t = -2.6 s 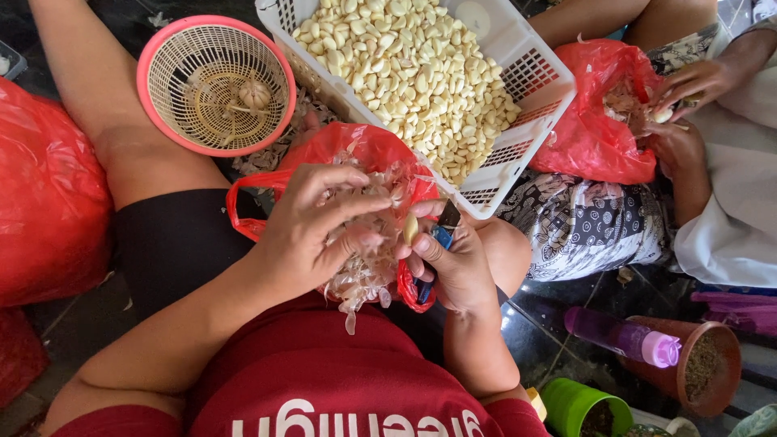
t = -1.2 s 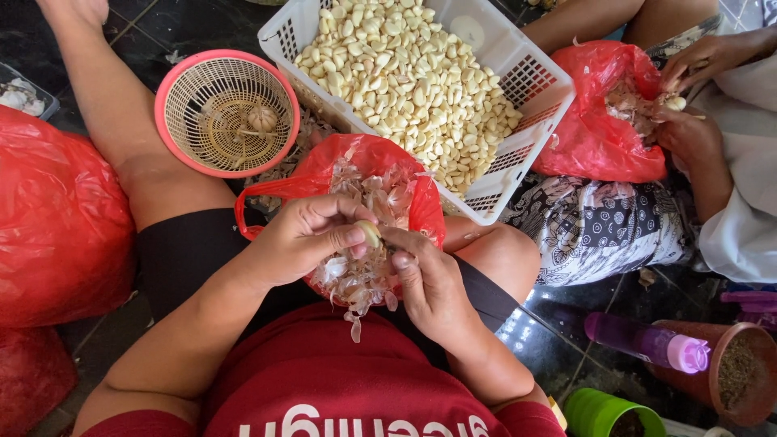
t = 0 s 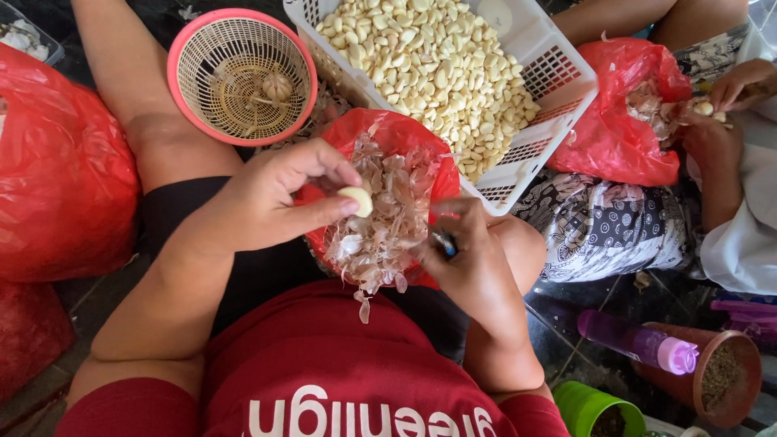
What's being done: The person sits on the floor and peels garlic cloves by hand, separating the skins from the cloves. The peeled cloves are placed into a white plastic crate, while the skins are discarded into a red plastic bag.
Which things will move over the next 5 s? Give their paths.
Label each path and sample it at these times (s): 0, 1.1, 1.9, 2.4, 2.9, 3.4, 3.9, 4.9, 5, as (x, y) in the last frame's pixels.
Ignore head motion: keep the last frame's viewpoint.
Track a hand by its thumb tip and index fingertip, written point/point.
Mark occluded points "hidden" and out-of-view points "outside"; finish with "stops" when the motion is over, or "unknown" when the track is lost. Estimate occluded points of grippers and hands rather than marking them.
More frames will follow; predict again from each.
small blue-handled knife: (444, 243) (520, 224) (453, 228) (417, 230) (425, 233) (433, 237) (442, 241) hidden hidden
garlic clove: hidden (364, 192) (377, 194) (388, 195) (394, 212) (351, 198) (384, 189) (385, 200) (385, 201)
left hand: (354, 209)/(363, 188) (360, 211)/(365, 185) (376, 221)/(379, 202) (392, 209)/(400, 194) (395, 207)/(407, 194) (347, 195)/(382, 184) (400, 207)/(411, 186) (386, 217)/(373, 211) (394, 222)/(379, 210)
right hand: (417, 243)/(437, 213) (484, 198)/(506, 165) (389, 215)/(398, 195) (380, 225)/(402, 191) (417, 215)/(408, 190) (474, 192)/(441, 179) (471, 209)/(451, 176) (405, 205)/(389, 188) (407, 203)/(391, 192)

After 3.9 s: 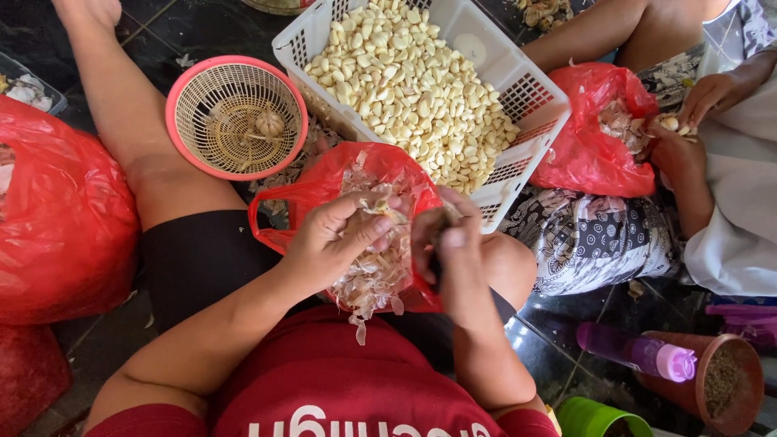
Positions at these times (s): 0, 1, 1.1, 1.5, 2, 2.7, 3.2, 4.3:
garlic clove: (379, 211) (380, 222) (380, 223) (381, 226) (376, 233) (377, 230) (370, 219) (375, 231)
left hand: (394, 228)/(404, 207) (382, 238)/(369, 232) (390, 242)/(375, 232) (367, 228)/(391, 228) (374, 249)/(382, 213) (381, 239)/(384, 211) (377, 238)/(377, 214) (378, 260)/(393, 225)
right hand: (461, 226)/(441, 196) (399, 225)/(384, 211) (400, 224)/(386, 214) (403, 222)/(385, 225) (443, 218)/(422, 196) (402, 240)/(382, 215) stops

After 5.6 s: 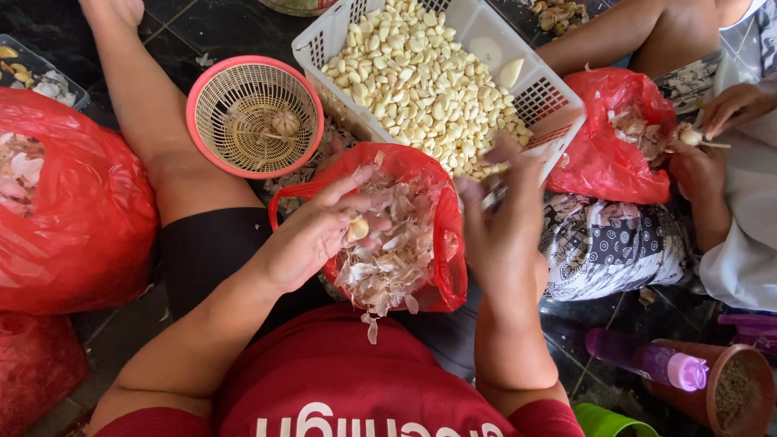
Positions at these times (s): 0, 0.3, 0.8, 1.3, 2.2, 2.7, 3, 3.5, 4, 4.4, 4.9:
garlic clove: (357, 227) (370, 217) (376, 214) (380, 224) (389, 222) (379, 238) (385, 235) (380, 232) (383, 237) (377, 231) (376, 226)
left hand: (348, 214)/(371, 171) (370, 222)/(367, 160) (373, 228)/(379, 192) (384, 245)/(376, 221) (392, 242)/(387, 225) (369, 230)/(393, 229) (385, 238)/(397, 230) (373, 246)/(388, 218) (379, 251)/(381, 224) (373, 249)/(385, 212) (374, 234)/(381, 200)
right hand: (461, 177)/(498, 137) (368, 235)/(377, 206) (424, 245)/(408, 210) (406, 242)/(394, 207) (406, 217)/(395, 213) (420, 230)/(401, 247) (410, 241)/(397, 237) (428, 226)/(424, 200) (406, 243)/(396, 224) (430, 231)/(416, 228) (391, 255)/(391, 223)

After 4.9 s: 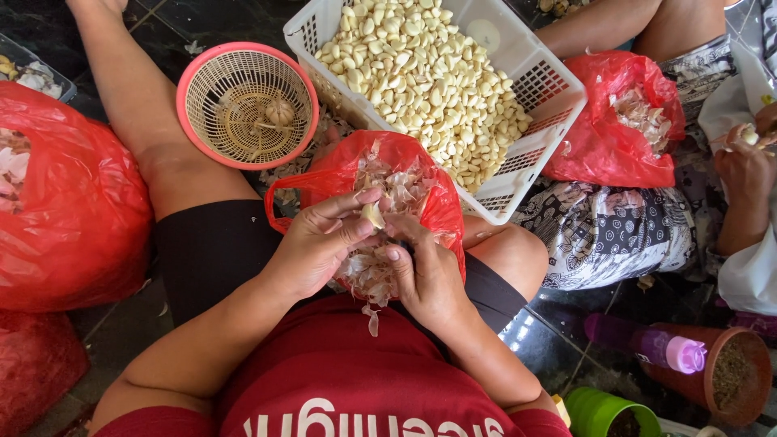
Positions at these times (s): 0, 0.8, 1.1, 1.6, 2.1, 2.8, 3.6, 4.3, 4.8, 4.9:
small blue-handled knife: hidden hidden hidden hidden hidden hidden hidden hidden (428, 230) (431, 253)
garlic clove: (373, 216) (374, 220) (379, 220) (379, 223) (386, 222) (381, 209) (383, 209) (377, 204) (340, 203) (349, 210)
left hand: (371, 224)/(378, 189) (378, 230)/(383, 193) (382, 238)/(388, 196) (382, 235)/(385, 208) (384, 231)/(382, 208) (386, 216)/(387, 194) (389, 220)/(380, 201) (384, 218)/(382, 196) (341, 200)/(354, 185) (372, 216)/(382, 183)
right hand: (389, 245)/(388, 213) (394, 242)/(382, 216) (418, 231)/(400, 209) (438, 216)/(425, 198) (418, 229)/(394, 221) (421, 233)/(407, 215) (407, 232)/(394, 205) (397, 227)/(391, 204) (441, 215)/(418, 201) (439, 213)/(417, 204)

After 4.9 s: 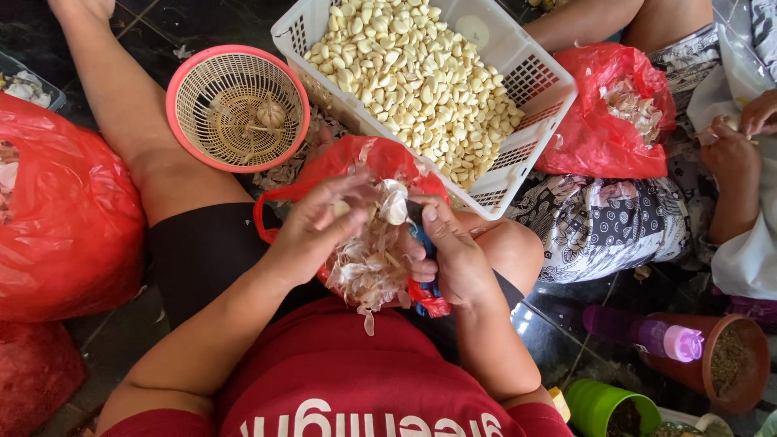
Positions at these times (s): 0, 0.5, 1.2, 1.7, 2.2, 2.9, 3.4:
white-skinned garlic clove: (393, 206) (371, 200) (372, 208) (376, 216) (377, 209) (368, 215) (372, 210)
left hand: (362, 215)/(371, 181) (372, 218)/(370, 208) (381, 223)/(371, 213) (378, 228)/(372, 218) (368, 217)/(374, 202) (380, 227)/(374, 195) (370, 222)/(375, 196)
right hand: (429, 209)/(408, 201) (416, 233)/(396, 209) (401, 240)/(383, 214) (412, 237)/(383, 215) (422, 248)/(402, 208) (392, 239)/(381, 211) (407, 221)/(398, 197)

